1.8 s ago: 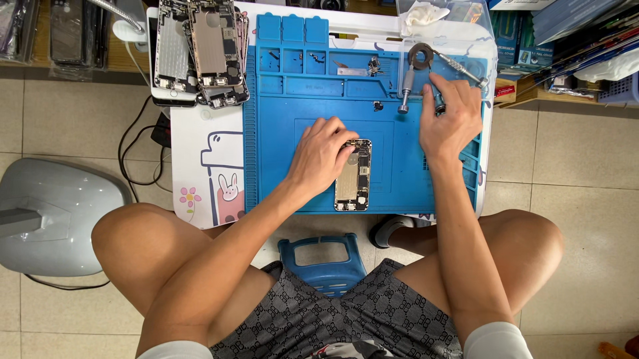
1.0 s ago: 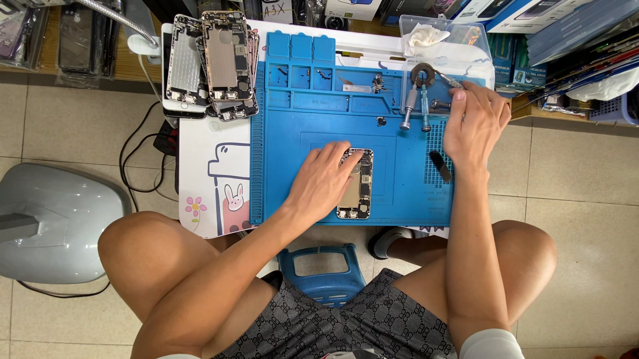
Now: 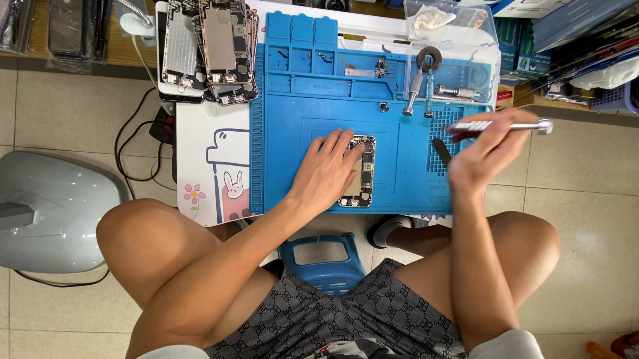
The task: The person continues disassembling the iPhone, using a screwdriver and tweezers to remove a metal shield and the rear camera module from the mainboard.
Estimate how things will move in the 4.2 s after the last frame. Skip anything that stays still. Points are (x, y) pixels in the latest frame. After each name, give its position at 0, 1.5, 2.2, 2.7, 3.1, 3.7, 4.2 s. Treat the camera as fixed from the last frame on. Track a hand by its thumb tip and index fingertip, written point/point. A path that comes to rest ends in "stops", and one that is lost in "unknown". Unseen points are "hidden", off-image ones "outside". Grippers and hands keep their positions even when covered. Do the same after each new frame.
silver precision screwdriver with grooved handle: (494, 127) (385, 136) (380, 135) (383, 130) (380, 132) stops
right hand: (510, 117)/(494, 113) (367, 139)/(378, 137) (365, 138)/(365, 134) (367, 136)/(380, 118) (371, 132)/(376, 129) (375, 131)/(379, 128) (384, 125)/(379, 116)

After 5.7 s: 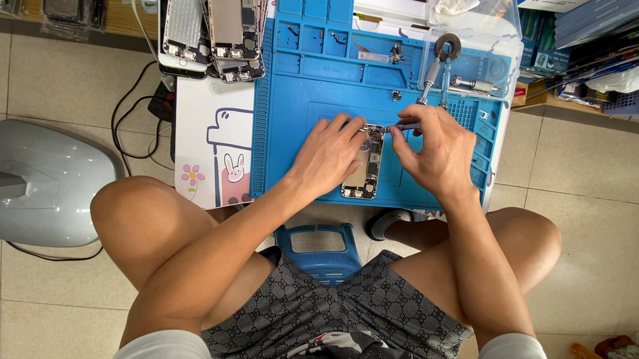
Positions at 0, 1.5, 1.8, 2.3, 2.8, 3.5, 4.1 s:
silver precision screwdriver with grooved handle: (405, 127) (412, 126) (420, 115) (414, 108) (413, 108) (415, 108) (468, 97)
left hand: (357, 161)/(362, 139) (351, 146)/(356, 124) (366, 140)/(364, 117) (381, 128)/(374, 104) (381, 127)/(379, 99) (384, 127)/(383, 98) (384, 134)/(384, 100)
right hand: (393, 124)/(401, 115) (398, 125)/(415, 114) (414, 112)/(429, 110) (412, 104)/(421, 114) (412, 106)/(420, 114) (411, 107)/(418, 115) (459, 88)/(478, 92)

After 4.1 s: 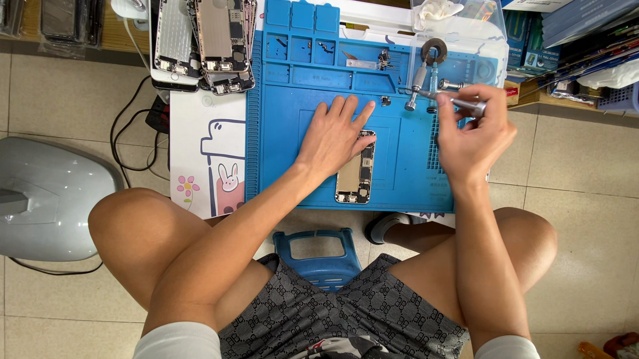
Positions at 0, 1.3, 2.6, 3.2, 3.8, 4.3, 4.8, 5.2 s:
silver precision screwdriver with grooved handle: (451, 101) (487, 61) (468, 49) stops
left hand: (374, 139)/(372, 105) (375, 147)/(369, 101) (372, 143)/(369, 106) (377, 140)/(373, 101) (374, 138)/(366, 112) (371, 131)/(368, 109) (373, 133)/(370, 105) (365, 153)/(364, 123)
right hand: (443, 92)/(461, 95) (506, 56)/(515, 53) (455, 92)/(453, 91) (448, 90)/(445, 93) (446, 90)/(441, 94) (444, 92)/(438, 95) (451, 104)/(443, 98) (426, 122)/(424, 96)

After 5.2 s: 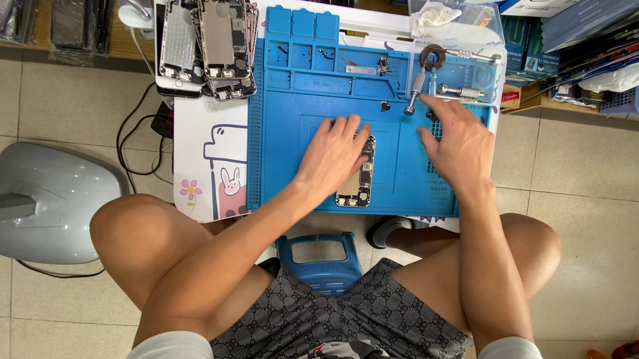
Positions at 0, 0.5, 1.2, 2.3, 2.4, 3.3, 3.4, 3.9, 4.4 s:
blue precision screwdriver: (432, 86) (429, 95) (417, 127) (378, 135) (376, 135) (370, 132) (371, 134) (371, 134) (364, 135)
left hand: (367, 158)/(365, 128) (348, 180)/(356, 146) stops
right hand: (427, 127)/(424, 102) (423, 119)/(421, 110) (412, 117)/(423, 124) (364, 138)/(367, 134) (362, 139)/(366, 134) (358, 132)/(369, 120) (360, 127)/(372, 130) (364, 126)/(369, 129) (359, 133)/(357, 125)

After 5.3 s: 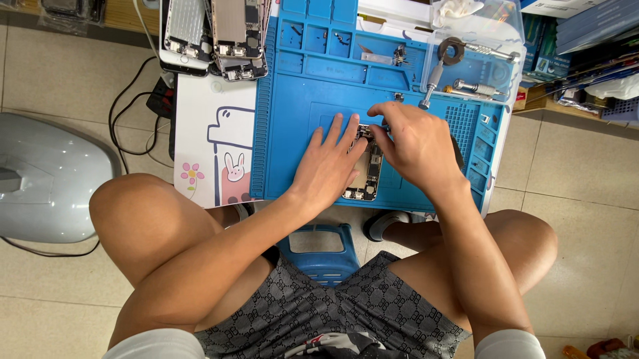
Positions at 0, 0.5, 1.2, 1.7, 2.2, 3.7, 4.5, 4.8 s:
blue precision screwdriver: (383, 129) (372, 127) (369, 153) (369, 149) (379, 132) (484, 89) (470, 87) (456, 82)
left hand: (357, 171)/(362, 140) (355, 154)/(355, 130) (353, 153)/(355, 134) (353, 153)/(357, 133) (352, 153)/(356, 134) (355, 154)/(363, 133) (355, 154)/(360, 134) (353, 153)/(359, 137)
right hand: (375, 123)/(372, 112) (369, 125)/(370, 121) (374, 126)/(369, 113) (376, 124)/(373, 117) (375, 128)/(371, 120) (471, 83)/(477, 67) (461, 82)/(462, 72) (450, 81)/(455, 72)

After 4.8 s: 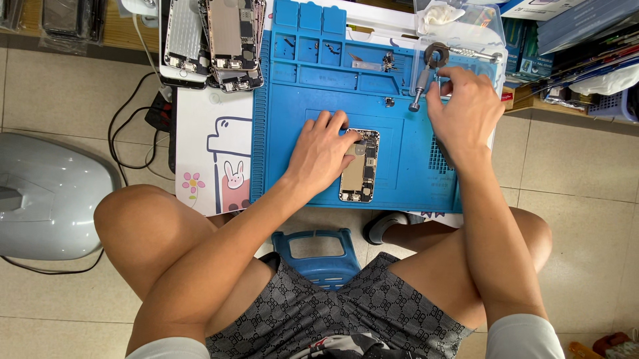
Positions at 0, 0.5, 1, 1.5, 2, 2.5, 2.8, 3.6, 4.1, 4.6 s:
silver screwdriver with gray grip: (422, 83) (422, 81) (442, 89) (387, 120) (381, 123) (378, 127) (378, 131) (371, 130) (378, 127) (371, 130)
right hand: (438, 85)/(442, 76) (421, 111)/(414, 91) (430, 81)/(432, 79) (385, 114)/(389, 114) (376, 118)/(382, 118) (368, 126)/(381, 124) (367, 131)/(378, 126) (363, 123)/(363, 124) (373, 121)/(379, 120) (376, 120)/(367, 119)

